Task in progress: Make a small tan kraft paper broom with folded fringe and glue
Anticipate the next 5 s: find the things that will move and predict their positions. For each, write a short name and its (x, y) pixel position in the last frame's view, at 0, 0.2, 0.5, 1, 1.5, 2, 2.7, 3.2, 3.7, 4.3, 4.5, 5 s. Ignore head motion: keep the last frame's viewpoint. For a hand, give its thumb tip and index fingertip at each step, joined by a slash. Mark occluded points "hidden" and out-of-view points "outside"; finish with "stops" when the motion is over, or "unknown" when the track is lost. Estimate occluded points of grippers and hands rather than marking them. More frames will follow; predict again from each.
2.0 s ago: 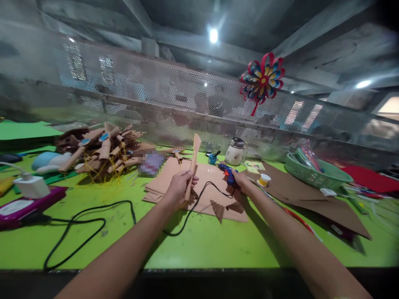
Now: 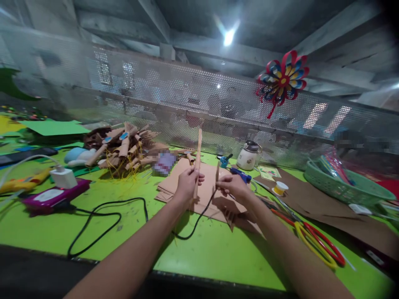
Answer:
tan kraft paper broom: (198, 163) (208, 163) (221, 168) (224, 167) (223, 169) (224, 172) stops
brown pleated paper fan piece: (218, 174) (238, 157) (239, 158) (236, 159) (234, 162) (230, 164) (227, 166) stops
left hand: (201, 171)/(202, 173) (210, 175)/(209, 174) (223, 182)/(221, 181) (226, 182)/(224, 184) (223, 178)/(221, 187) (222, 181)/(219, 189) stops
right hand: (215, 183)/(217, 187) (231, 172)/(231, 173) (230, 173)/(229, 172) (226, 174)/(227, 175) (225, 176)/(226, 178) (224, 178)/(224, 180) (225, 180)/(227, 181) (223, 180)/(225, 184) stops

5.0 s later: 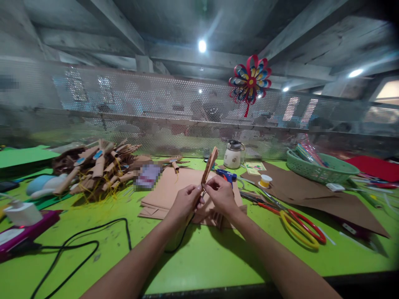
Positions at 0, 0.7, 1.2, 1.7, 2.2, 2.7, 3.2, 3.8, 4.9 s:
tan kraft paper broom: (204, 179) (204, 178) (204, 179) (201, 180) (198, 178) (200, 179) (201, 175) (194, 174) (195, 177)
brown pleated paper fan piece: (206, 171) (201, 168) (198, 164) (195, 163) (190, 160) (191, 162) (191, 159) (185, 158) (188, 163)
left hand: (204, 187)/(203, 194) (202, 185)/(203, 192) (202, 185)/(205, 191) (196, 185)/(204, 189) (200, 190)/(205, 185) (202, 189)/(203, 189) (203, 186)/(205, 181) (198, 181)/(200, 176) (197, 184)/(196, 188)
right hand: (206, 185)/(208, 189) (215, 176)/(216, 180) (215, 176)/(217, 180) (214, 177)/(214, 181) (210, 179)/(210, 184) (210, 179)/(211, 185) (212, 178)/(212, 183) (212, 180)/(213, 186) (229, 205)/(228, 207)

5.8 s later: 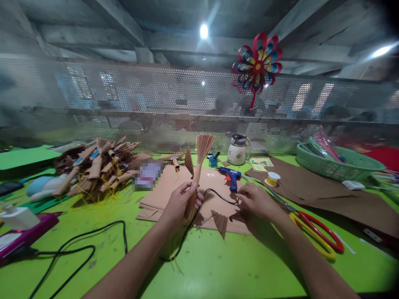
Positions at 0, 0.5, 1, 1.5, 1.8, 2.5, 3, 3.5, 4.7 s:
blue hot glue gun: (231, 176) (231, 176) (231, 176) (229, 177) (239, 166) (229, 180) stops
left hand: (198, 186)/(198, 189) (200, 185)/(199, 187) (199, 185)/(200, 185) (198, 186)/(201, 186) (193, 183)/(198, 183) (190, 183)/(199, 184) (193, 185)/(202, 186) stops
right hand: (238, 194)/(238, 197) (246, 188)/(247, 193) (240, 198)/(240, 202) (228, 180)/(233, 185) (236, 176)/(237, 171) (237, 184)/(228, 186) (236, 186)/(227, 187) (236, 187)/(230, 188) (237, 186)/(232, 189)

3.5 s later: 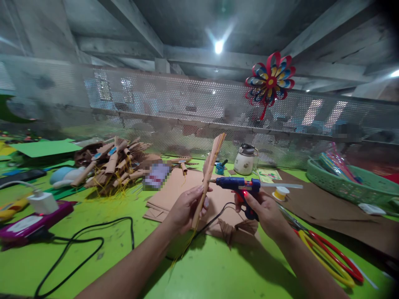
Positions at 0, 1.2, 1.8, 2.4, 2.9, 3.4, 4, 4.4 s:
tan kraft paper broom: (206, 181) (207, 180) (207, 180) (208, 181) (201, 180) (197, 178) (203, 182) (207, 185)
blue hot glue gun: (241, 187) (242, 187) (242, 187) (242, 187) (247, 180) (234, 184) (238, 189) (238, 189)
brown pleated paper fan piece: hidden (206, 165) (206, 165) (207, 166) (198, 165) (190, 165) (197, 168) (202, 171)
left hand: (204, 189)/(210, 191) (204, 190)/(211, 192) (204, 190)/(211, 193) (206, 190)/(212, 193) (201, 187)/(206, 188) (198, 186)/(200, 188) (204, 189)/(205, 192) (209, 193)/(209, 197)
right hand: (246, 195)/(239, 196) (247, 194)/(241, 197) (246, 194)/(240, 197) (246, 194)/(240, 197) (246, 185)/(243, 188) (235, 174)/(233, 182) (241, 228)/(238, 225) (241, 220)/(237, 220)

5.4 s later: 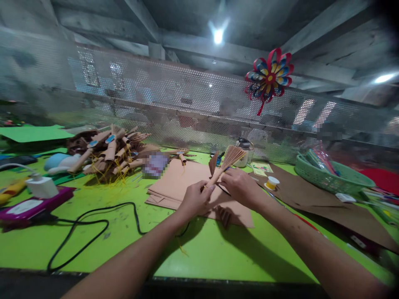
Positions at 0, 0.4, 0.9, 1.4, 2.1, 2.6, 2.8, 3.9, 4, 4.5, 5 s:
right hand: (223, 181)/(223, 184) (223, 182)/(225, 187) (223, 183)/(226, 187) (222, 184)/(226, 188) (222, 188)/(223, 191) (222, 190)/(221, 195) (230, 180)/(228, 187) (226, 180)/(224, 182) stops

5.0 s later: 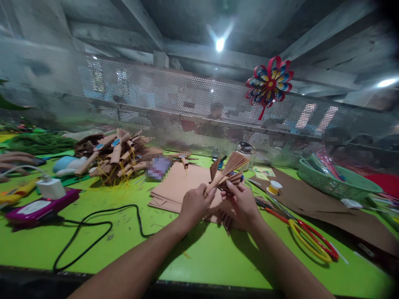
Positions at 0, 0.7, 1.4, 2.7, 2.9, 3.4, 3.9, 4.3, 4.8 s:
right hand: (228, 182)/(226, 184) (236, 182)/(227, 192) (222, 191)/(221, 193) (225, 188)/(225, 192) stops

